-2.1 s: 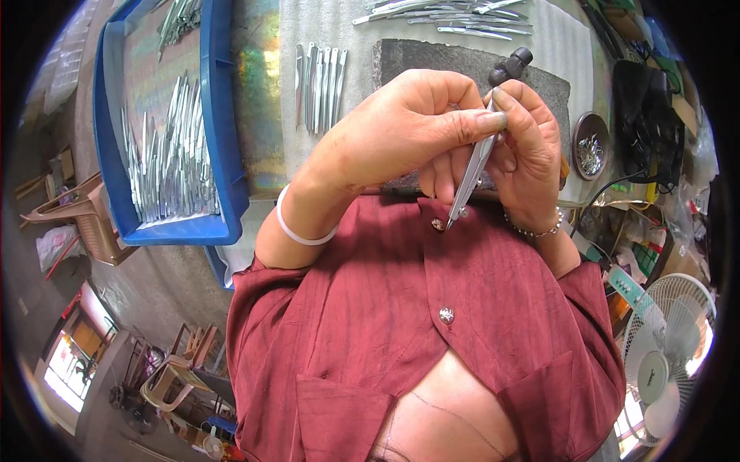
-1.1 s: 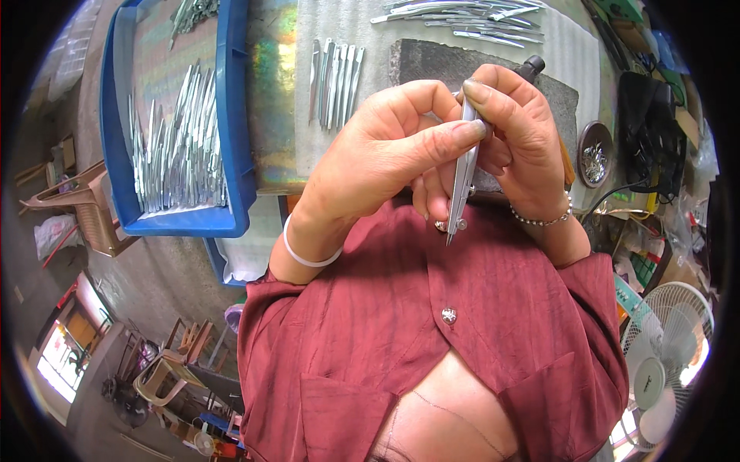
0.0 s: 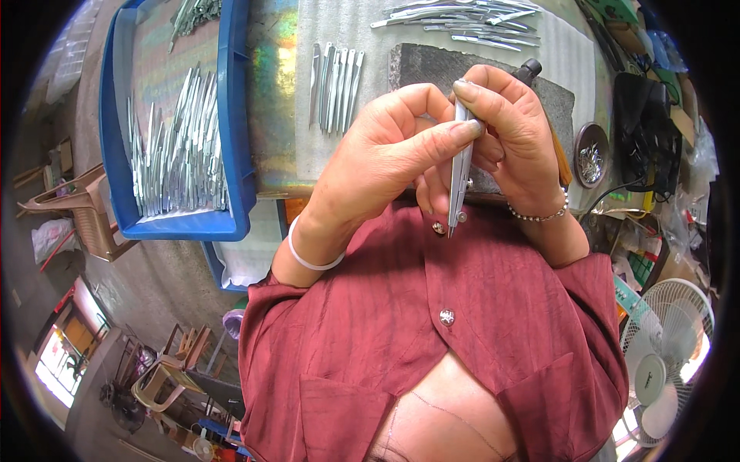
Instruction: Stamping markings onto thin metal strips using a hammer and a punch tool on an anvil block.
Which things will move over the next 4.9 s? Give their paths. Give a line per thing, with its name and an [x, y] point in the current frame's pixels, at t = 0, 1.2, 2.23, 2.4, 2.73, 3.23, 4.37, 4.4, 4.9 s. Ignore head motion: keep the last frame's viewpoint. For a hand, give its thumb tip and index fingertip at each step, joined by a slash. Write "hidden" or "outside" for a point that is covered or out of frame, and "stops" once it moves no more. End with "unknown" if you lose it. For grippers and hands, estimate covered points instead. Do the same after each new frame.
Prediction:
ball-peen hammer with wooden handle: [527, 73] [527, 73] [559, 106] [560, 106] [562, 108] [592, 125] [615, 207] [599, 178] [554, 98]
thin tapered metal strip: [458, 171] [416, 122] [415, 88] [414, 87] [416, 88] [479, 135] [488, 136] [487, 134] [407, 56]
metal strip with small screw knob: [465, 172] [571, 69] stops
left hand: [469, 122]/[452, 135] [432, 144]/[430, 126] [450, 112]/[443, 95] [449, 111]/[444, 94] [450, 109]/[446, 97] [455, 138]/[477, 116] [451, 132]/[475, 125] [450, 132]/[473, 126] [432, 67]/[450, 68]
right hand: [469, 86]/[465, 101] [577, 44]/[580, 42] [544, 140]/[549, 107] [546, 138]/[549, 107] [547, 140]/[550, 106] [517, 164]/[527, 137] [602, 258]/[623, 220] [580, 234]/[598, 180] [551, 133]/[556, 92]

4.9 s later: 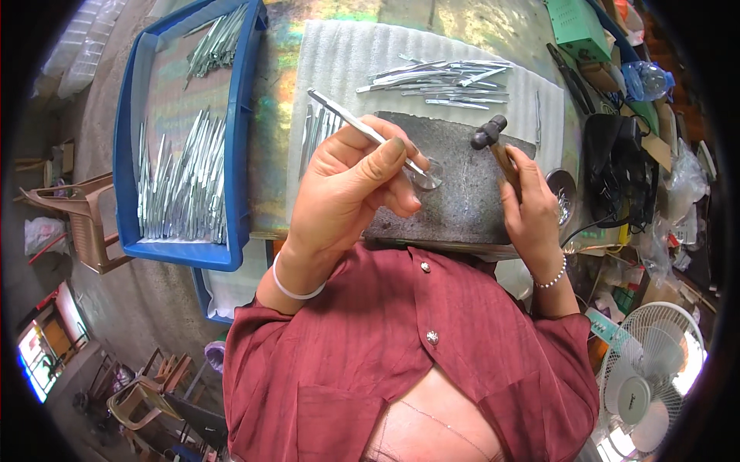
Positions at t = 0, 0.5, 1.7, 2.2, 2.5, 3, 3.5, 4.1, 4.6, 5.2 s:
ball-peen hammer with wooden handle: [501, 155] [484, 164] stops
thin tapered metal strip: [370, 133] [395, 149] [433, 170] [455, 188] [449, 201] [448, 205] [445, 226] [468, 231] [481, 227] [420, 170]
metal strip with small screw knob: [538, 119] [538, 119] hidden [476, 182] [473, 187] [465, 183] [453, 226] [473, 232] [482, 230] [545, 137]
left hand: [388, 141]/[404, 141] [416, 164]/[417, 144] [423, 188]/[434, 162] [445, 200]/[450, 188] [449, 209]/[452, 199] [448, 213]/[445, 210] [465, 186]/[455, 209] [495, 199]/[475, 220] [507, 199]/[487, 219] [397, 151]/[404, 139]
right hand: [508, 183]/[511, 146] [547, 115]/[555, 102] [561, 113]/[563, 108] [469, 195]/[475, 184] [457, 199]/[467, 185] [458, 195]/[465, 195] [459, 148]/[463, 166] [493, 160]/[487, 174] [508, 164]/[502, 177] [544, 101]/[548, 101]

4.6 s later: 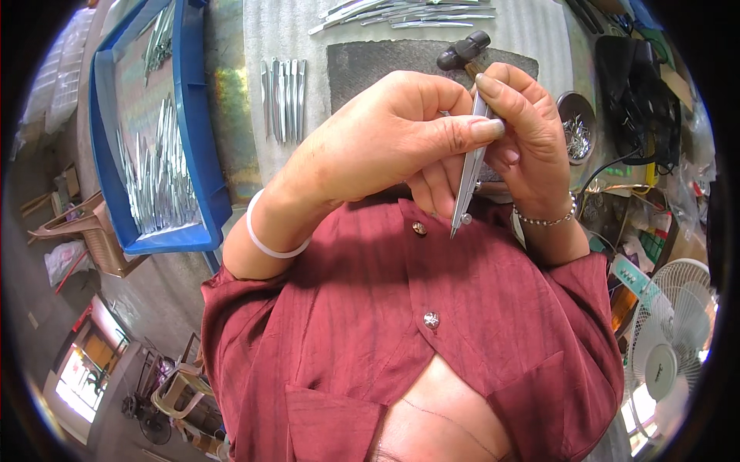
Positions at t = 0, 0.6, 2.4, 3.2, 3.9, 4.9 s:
thin tapered metal strip: [468, 164] [371, 100] [395, 137] [418, 139] [424, 145] [421, 145]
metal strip with small screw knob: [475, 167] [552, 59] [539, 47] stops
left hand: [499, 123]/[477, 152] [334, 83]/[344, 68] [399, 158]/[398, 159] [427, 162]/[405, 159] [430, 169]/[408, 162] [421, 160]/[429, 157]
right hand: [495, 78]/[490, 97] [542, 19]/[547, 19] [389, 102]/[389, 105] [419, 93]/[407, 101] [438, 101]/[420, 109] [416, 109]/[424, 111]

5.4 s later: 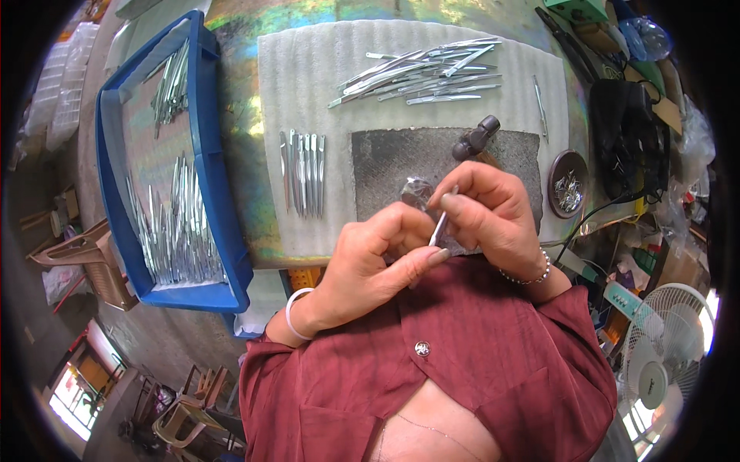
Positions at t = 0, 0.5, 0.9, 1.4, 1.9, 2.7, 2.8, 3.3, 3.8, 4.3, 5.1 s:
ball-peen hammer with wooden handle: [483, 152] [483, 152] [483, 152] [483, 152] [483, 152] [488, 169] [486, 167] [481, 165] [509, 166] [591, 194] [596, 182]
thin tapered metal strip: [441, 225] [448, 225] [447, 230] [381, 242] [280, 147] hidden hidden hidden hidden hidden hidden
thin tapered metal strip: hidden hidden hidden hidden hidden hidden [468, 37] [467, 13] [367, 173] [368, 207] [355, 215]
left hand: [435, 255]/[429, 242] [417, 288]/[421, 235] [417, 290]/[421, 240] [355, 265]/[359, 235] [286, 151]/[276, 143] [448, 44]/[442, 34] [450, 43]/[443, 34] [441, 21]/[430, 18] [348, 182]/[342, 178] [379, 208]/[382, 199] [379, 213]/[380, 201]
right hand: [448, 202]/[440, 205] [485, 177]/[460, 179] [480, 184]/[456, 187] [441, 217]/[426, 218] [500, 201]/[503, 177] [498, 202]/[509, 165] [493, 203]/[508, 165] [491, 201]/[502, 166] [517, 195]/[521, 163] [583, 196]/[586, 194] [580, 182]/[579, 185]

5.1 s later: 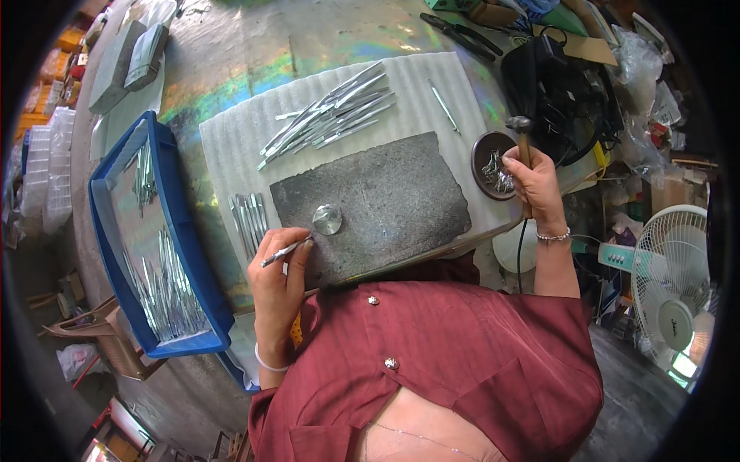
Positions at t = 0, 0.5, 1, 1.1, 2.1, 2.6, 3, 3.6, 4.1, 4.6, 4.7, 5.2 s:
ball-peen hammer with wooden handle: [524, 152] [441, 174] [352, 206] [348, 210] [346, 217] [338, 211] [341, 207] [350, 196] stops
thin tapered metal strip: [287, 251] [278, 260] [286, 243] [287, 242] [288, 252] [263, 245] [272, 236] [291, 230] [290, 228] [287, 225] stops
left hand: [307, 245]/[304, 235] [309, 255]/[310, 245] [311, 250]/[318, 238] [310, 248]/[315, 240] [323, 256]/[323, 247] [283, 248]/[288, 241] [307, 237]/[302, 229] [323, 228]/[319, 225] [318, 226]/[316, 223] stops
right hand: [507, 159]/[509, 163] [431, 194]/[425, 198] [356, 240]/[353, 233] [352, 246]/[347, 234] [357, 255]/[348, 242] [349, 233]/[337, 195] [362, 221]/[347, 192] [367, 215]/[360, 196] [366, 217]/[358, 191] stops

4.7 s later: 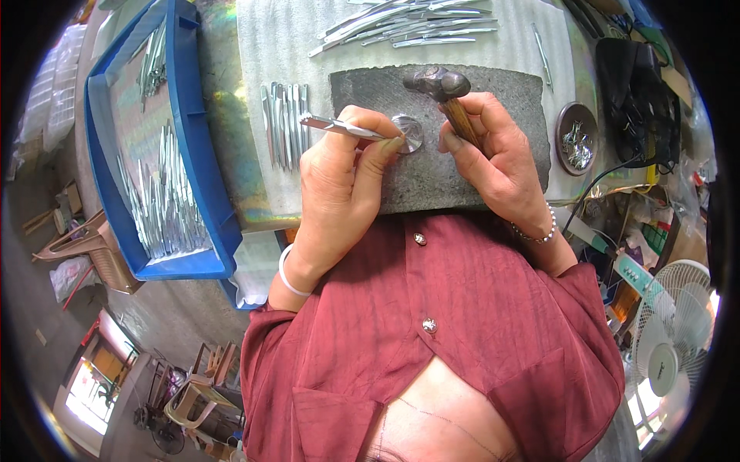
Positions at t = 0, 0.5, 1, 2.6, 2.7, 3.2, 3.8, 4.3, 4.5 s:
ball-peen hammer with wooden handle: [454, 113] [455, 117] [475, 112] [525, 330] [598, 455] [571, 293] [486, 119] [487, 125] [487, 125]
thin tapered metal strip: [348, 129] [354, 124] [406, 152] [432, 153] [433, 155] [435, 155] [314, 119] [361, 110] [367, 115]
left hand: [392, 139]/[389, 134] [392, 135]/[392, 131] [394, 148]/[405, 135] [396, 151]/[415, 144] [397, 151]/[416, 145] [406, 151]/[413, 146] [329, 115]/[363, 130] [398, 141]/[392, 108] [389, 131]/[395, 119]
right hand: [450, 140]/[445, 105] [450, 141]/[446, 104] [464, 142]/[456, 106] [533, 240]/[528, 189] [533, 240]/[527, 189] [583, 321]/[575, 276] [511, 138]/[511, 100] [549, 52]/[551, 32] [553, 50]/[550, 32]

